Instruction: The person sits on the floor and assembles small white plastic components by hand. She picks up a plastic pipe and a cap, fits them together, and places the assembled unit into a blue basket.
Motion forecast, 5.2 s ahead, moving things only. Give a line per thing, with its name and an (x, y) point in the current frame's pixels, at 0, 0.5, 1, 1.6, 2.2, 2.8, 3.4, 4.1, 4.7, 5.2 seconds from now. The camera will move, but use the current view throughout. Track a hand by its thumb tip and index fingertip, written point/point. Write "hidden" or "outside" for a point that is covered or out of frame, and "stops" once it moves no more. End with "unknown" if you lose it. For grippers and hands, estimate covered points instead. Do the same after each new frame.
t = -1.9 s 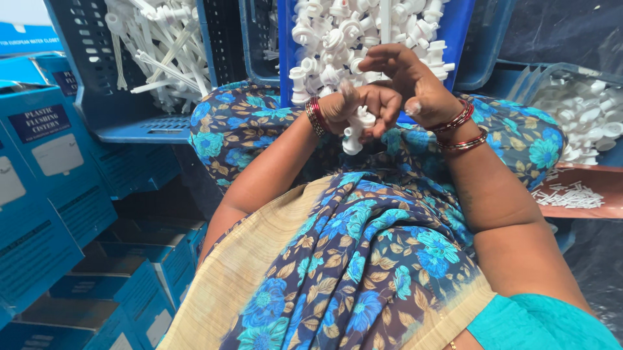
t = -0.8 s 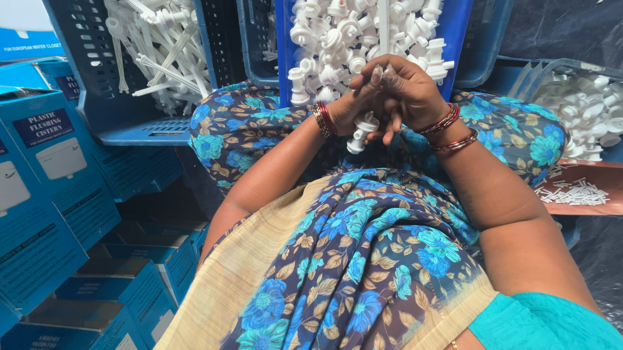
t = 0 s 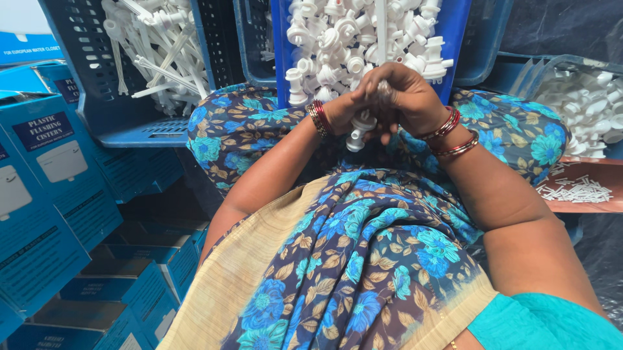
white plastic valve fitting: (360, 130) (364, 128) (348, 119) (324, 71) (337, 83) (343, 85) (344, 83) (332, 88) (337, 82) (335, 83)
left hand: (365, 86)/(394, 116) (368, 85)/(401, 119) (350, 70)/(370, 94) (321, 40)/(327, 41) (333, 58)/(343, 49) (340, 49)/(359, 38) (346, 46)/(362, 39) (343, 45)/(348, 56) stops
right hand: (380, 89)/(371, 90) (405, 68)/(364, 61) (359, 64)/(345, 69) (326, 53)/(328, 31) (334, 53)/(320, 43) (339, 51)/(328, 51) (341, 49)/(334, 42) (355, 53)/(371, 15) (351, 46)/(358, 27) (350, 50)/(357, 31)

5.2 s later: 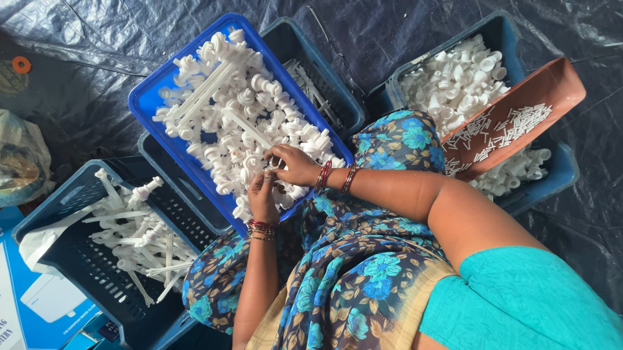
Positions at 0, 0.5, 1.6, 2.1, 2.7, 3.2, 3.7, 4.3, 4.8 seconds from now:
white plastic valve fitting: (280, 196) (281, 195) (294, 192) (278, 173) hidden hidden (267, 168) stops
long white plastic rod: (250, 130) (250, 130) (250, 130) (250, 130) (250, 130) (267, 110) (275, 123) (268, 127) (268, 128)
left hand: (268, 173)/(276, 171) (267, 173)/(274, 167) (286, 174)/(293, 169) (254, 162)/(263, 156) (293, 174)/(285, 163) (297, 187)/(299, 177) (273, 166)/(263, 163) (266, 160)/(264, 161) (277, 162)/(264, 162)
right hand: (273, 171)/(268, 158) (270, 173)/(269, 165) (286, 172)/(274, 166) (290, 133)/(291, 129) (287, 137)/(279, 129) (269, 137)/(265, 122) (271, 125)/(270, 128) (270, 131)/(268, 137) (270, 133)/(268, 126)

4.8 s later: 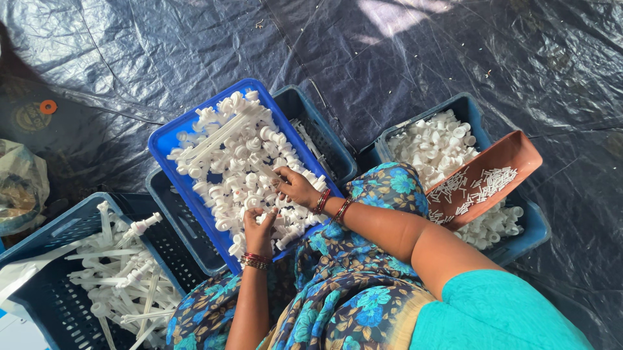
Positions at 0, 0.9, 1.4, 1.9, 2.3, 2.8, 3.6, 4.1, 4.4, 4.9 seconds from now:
white plastic valve fitting: (264, 216) (264, 212) (263, 209) (268, 204) stops
long white plastic rod: (272, 176) (268, 186) (266, 192) (294, 186) (292, 185) (297, 183) (293, 181) (294, 185) (288, 189) (289, 186)
left hand: (275, 210)/(262, 210) (282, 216)/(283, 205) (277, 206)/(263, 196) (278, 205)/(258, 196) (276, 203)/(259, 195) (278, 205)/(262, 197) (275, 204)/(260, 196) (277, 210)/(261, 200) (276, 205)/(257, 196) (274, 204)/(255, 195)
right hand: (272, 182)/(270, 177) (282, 186)/(270, 173) (281, 195)/(275, 182) (285, 197)/(275, 191) (284, 195)/(275, 190) (293, 197)/(275, 192) (289, 192)/(270, 189) (293, 197)/(273, 193) (285, 197)/(269, 191) (287, 196)/(270, 190)

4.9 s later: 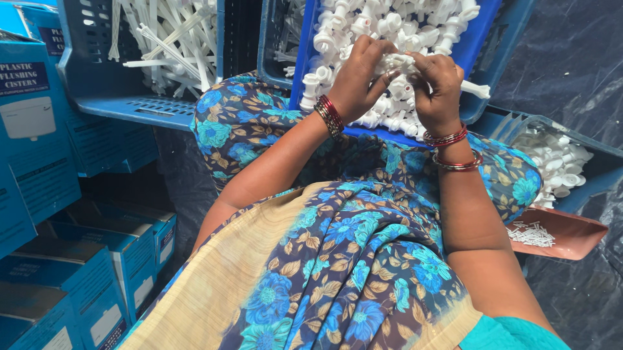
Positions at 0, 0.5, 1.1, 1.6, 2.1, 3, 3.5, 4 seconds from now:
white plastic valve fitting: (393, 64) (395, 64) (390, 69) (385, 75) (323, 88) (315, 120) (362, 114) (327, 97)
long white plastic rod: (445, 79) (450, 78) (454, 81) (454, 85) (371, 63) (354, 95) (398, 100) (370, 79)
left hand: (395, 74)/(391, 44) (396, 76)/(395, 48) (385, 82)/(387, 55) (382, 72)/(382, 64) (330, 71)/(337, 67) (314, 107)/(321, 101) (363, 99)/(374, 97) (329, 93)/(338, 90)
right hand: (409, 77)/(407, 55) (411, 76)/(408, 54) (411, 83)/(403, 60) (400, 85)/(397, 69) (534, 198)/(536, 203) (473, 212)/(479, 212) (482, 222)/(483, 218) (470, 201)/(472, 199)

